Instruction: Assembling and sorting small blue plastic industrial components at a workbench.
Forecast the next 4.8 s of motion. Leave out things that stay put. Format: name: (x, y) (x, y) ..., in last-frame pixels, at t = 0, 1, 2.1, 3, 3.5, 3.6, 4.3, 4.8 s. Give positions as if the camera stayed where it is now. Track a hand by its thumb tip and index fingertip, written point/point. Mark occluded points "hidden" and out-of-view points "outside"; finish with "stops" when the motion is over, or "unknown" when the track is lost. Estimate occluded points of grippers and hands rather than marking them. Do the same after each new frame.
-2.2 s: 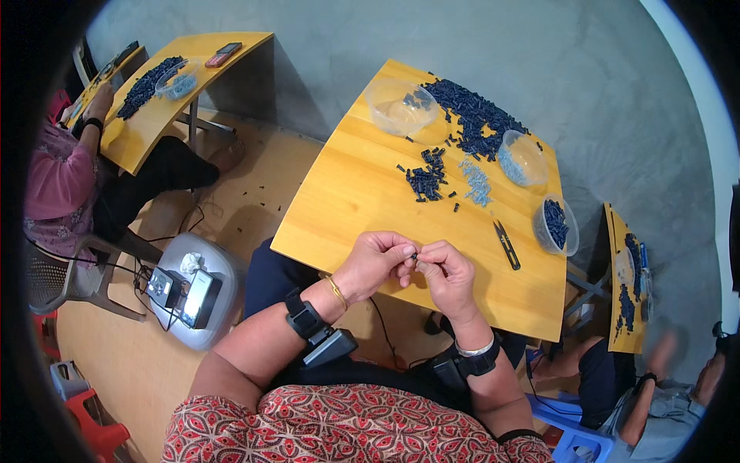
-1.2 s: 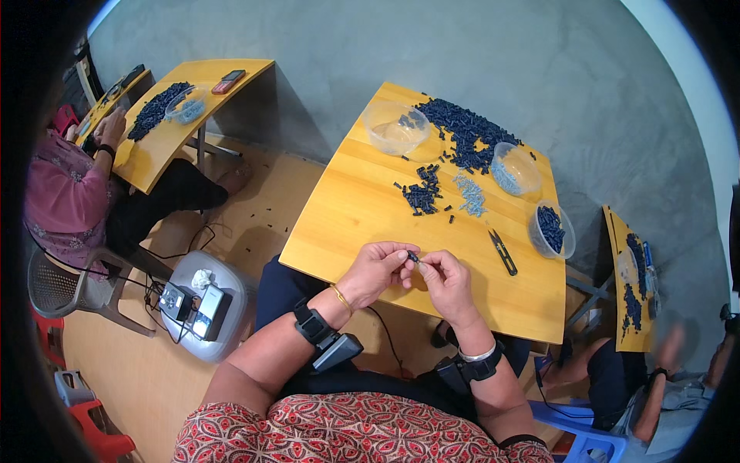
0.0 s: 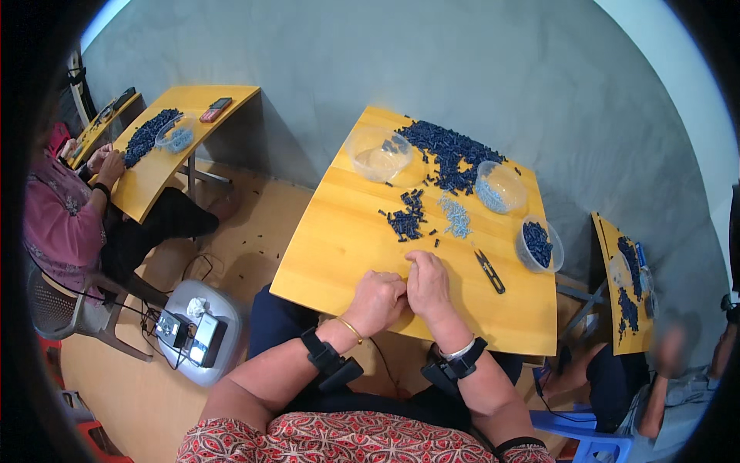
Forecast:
small dark blue plastic component: hidden hidden (410, 278) (417, 293) hidden hidden hidden hidden
left hand: (402, 299)/(397, 300) (408, 309)/(405, 310) (403, 278)/(406, 280) (405, 296)/(411, 298) (417, 339)/(427, 337) (439, 390)/(457, 392) (421, 326)/(445, 329) (384, 278)/(396, 270)
right hand: (413, 267)/(409, 261) (422, 279)/(418, 281) (421, 292)/(423, 283) (425, 293)/(427, 288) (538, 250)/(541, 244) (541, 240)/(543, 233) (458, 238)/(457, 235) (413, 230)/(412, 227)

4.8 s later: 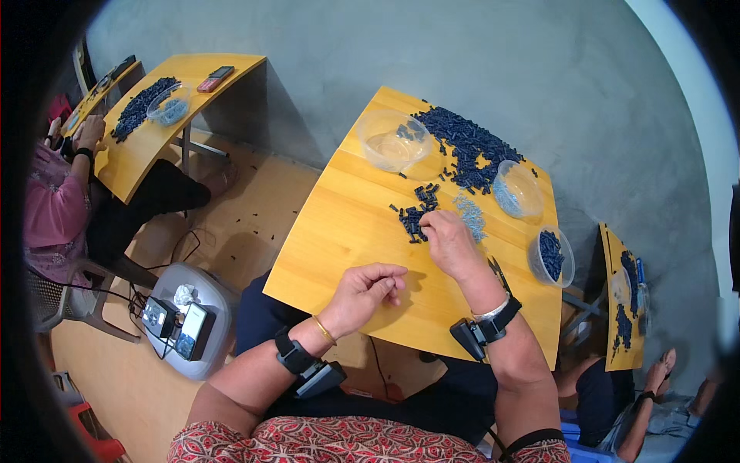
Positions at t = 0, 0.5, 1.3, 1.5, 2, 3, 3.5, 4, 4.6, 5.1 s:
small dark blue plastic component: hidden (423, 234) (400, 284) (392, 281) (401, 301) (404, 295) (405, 291) (407, 291) (400, 276) (396, 276)
left hand: (391, 285)/(404, 276) (390, 277)/(402, 267) (392, 281)/(401, 282) (386, 280)/(393, 284) (397, 309)/(403, 309) (382, 230)/(388, 231) (403, 299)/(409, 292) (401, 297)/(410, 291) (395, 284)/(406, 278) (387, 277)/(393, 273)
right hand: (425, 231)/(425, 228) (427, 243)/(423, 233) (402, 296)/(399, 278) (455, 266)/(455, 263) (479, 252)/(482, 248) (439, 274)/(439, 278) (429, 287)/(425, 289) (422, 288)/(423, 287) (418, 284)/(418, 286) (418, 282)/(417, 284)

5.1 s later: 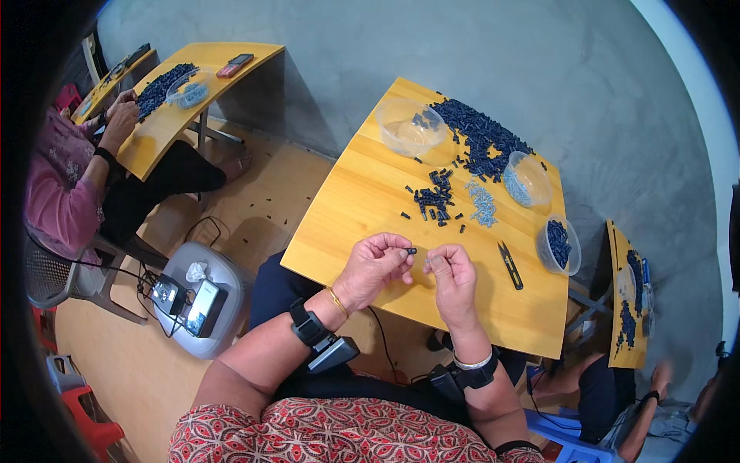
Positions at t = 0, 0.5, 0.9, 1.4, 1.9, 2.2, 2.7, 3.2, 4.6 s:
short dark blue plastic sleeve: (406, 215) (406, 215) (406, 215) (406, 215) (406, 215) (406, 215) (406, 215) hidden (422, 258)
left hand: (402, 252)/(408, 248) (408, 260)/(415, 253) (409, 262)/(416, 258) (410, 265)/(415, 260) (409, 261)/(414, 259) (408, 259)/(413, 257) (405, 259)/(409, 255) (397, 249)/(404, 245) (405, 257)/(411, 253)
right hand: (431, 259)/(430, 261) (428, 255)/(428, 258) (429, 257)/(429, 259) (429, 258)/(431, 259) (435, 259)/(432, 255) (435, 268)/(429, 258) (434, 240)/(428, 232) (412, 217)/(418, 213) (427, 258)/(428, 255)

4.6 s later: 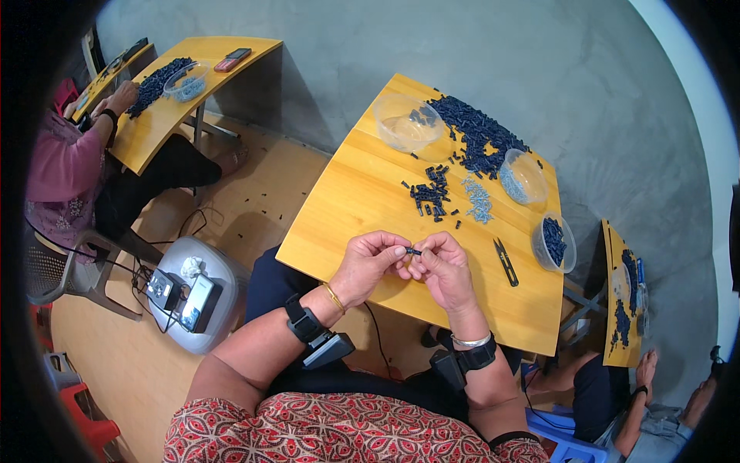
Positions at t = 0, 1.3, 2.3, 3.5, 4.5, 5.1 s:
small dark blue plastic component: (410, 250) (413, 256) (412, 252) hidden (425, 256) (437, 266)
left hand: (401, 251)/(407, 247) (404, 253)/(410, 254) (402, 250)/(408, 249) (420, 284)/(415, 285) (426, 266)/(422, 271) (424, 266)/(430, 270)
right hand: (423, 253)/(424, 249) (422, 264)/(425, 263) (425, 262)/(425, 256) (436, 246)/(431, 243) (444, 256)/(446, 249) (445, 272)/(449, 267)

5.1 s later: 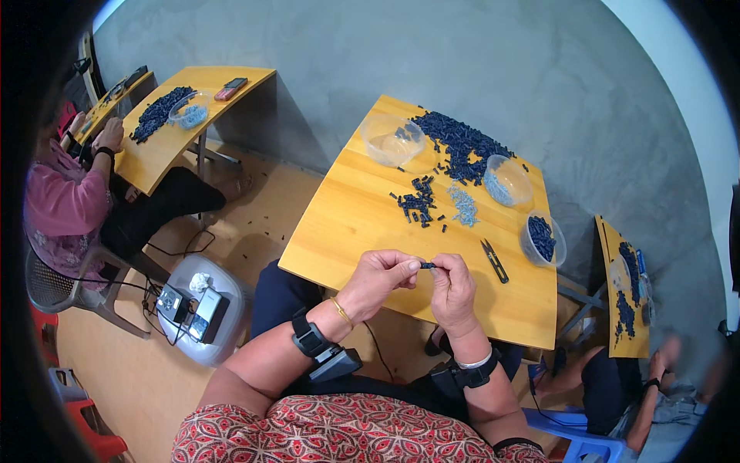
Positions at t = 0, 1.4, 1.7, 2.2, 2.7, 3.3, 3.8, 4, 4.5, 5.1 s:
black thread snips: (494, 260) (486, 259) (491, 262) (447, 282) (443, 286) (444, 289) (448, 289) (447, 291) (444, 291) (438, 291)
small dark blue plastic component: (425, 265) (413, 260) (407, 252) (418, 259) (421, 262) (422, 266) (425, 270) (424, 267) (423, 269) (423, 274)
left hand: (413, 265)/(419, 270) (403, 263)/(413, 264) (398, 256)/(410, 261) (405, 263)/(417, 265) (409, 264)/(419, 268) (411, 272)/(421, 269) (413, 274)/(424, 276) (412, 270)/(423, 274) (412, 273)/(421, 275) (416, 283)/(418, 280)
right hand: (433, 270)/(436, 265) (487, 273)/(494, 266) (490, 270)/(496, 266) (438, 294)/(443, 276) (437, 291)/(436, 270) (441, 295)/(436, 273) (443, 296)/(439, 273) (442, 295)/(438, 272) (439, 296)/(435, 274) (436, 300)/(437, 263)

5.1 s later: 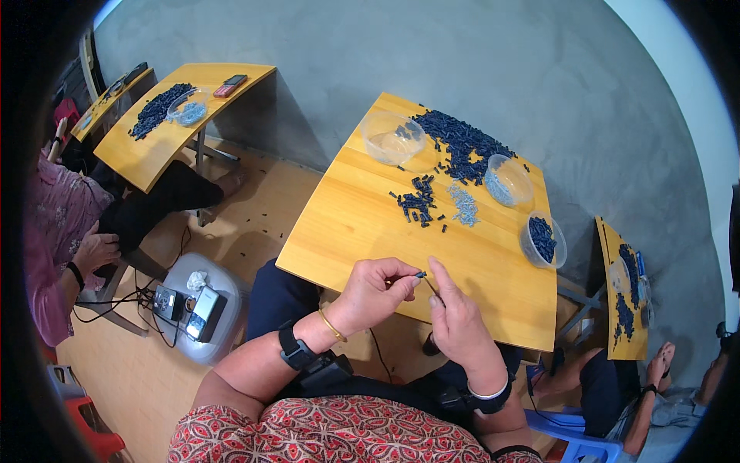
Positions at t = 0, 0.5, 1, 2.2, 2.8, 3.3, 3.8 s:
black thread snips: (435, 292) (427, 276) (426, 271) (473, 258) (482, 267) stops
small dark blue plastic component: (420, 274) (416, 263) (418, 256) (412, 261) (419, 271) hidden hidden
left hand: (413, 283)/(415, 281) (415, 274)/(417, 265) (409, 267)/(405, 268) (403, 267)/(416, 273) (408, 274)/(418, 269) (410, 284)/(413, 280) (405, 288)/(408, 289)
right hand: (433, 301)/(434, 263) (437, 295)/(426, 258) (428, 282)/(425, 253) (471, 270)/(476, 251) (430, 277)/(430, 272) (437, 262)/(435, 253) (419, 274)/(419, 272)

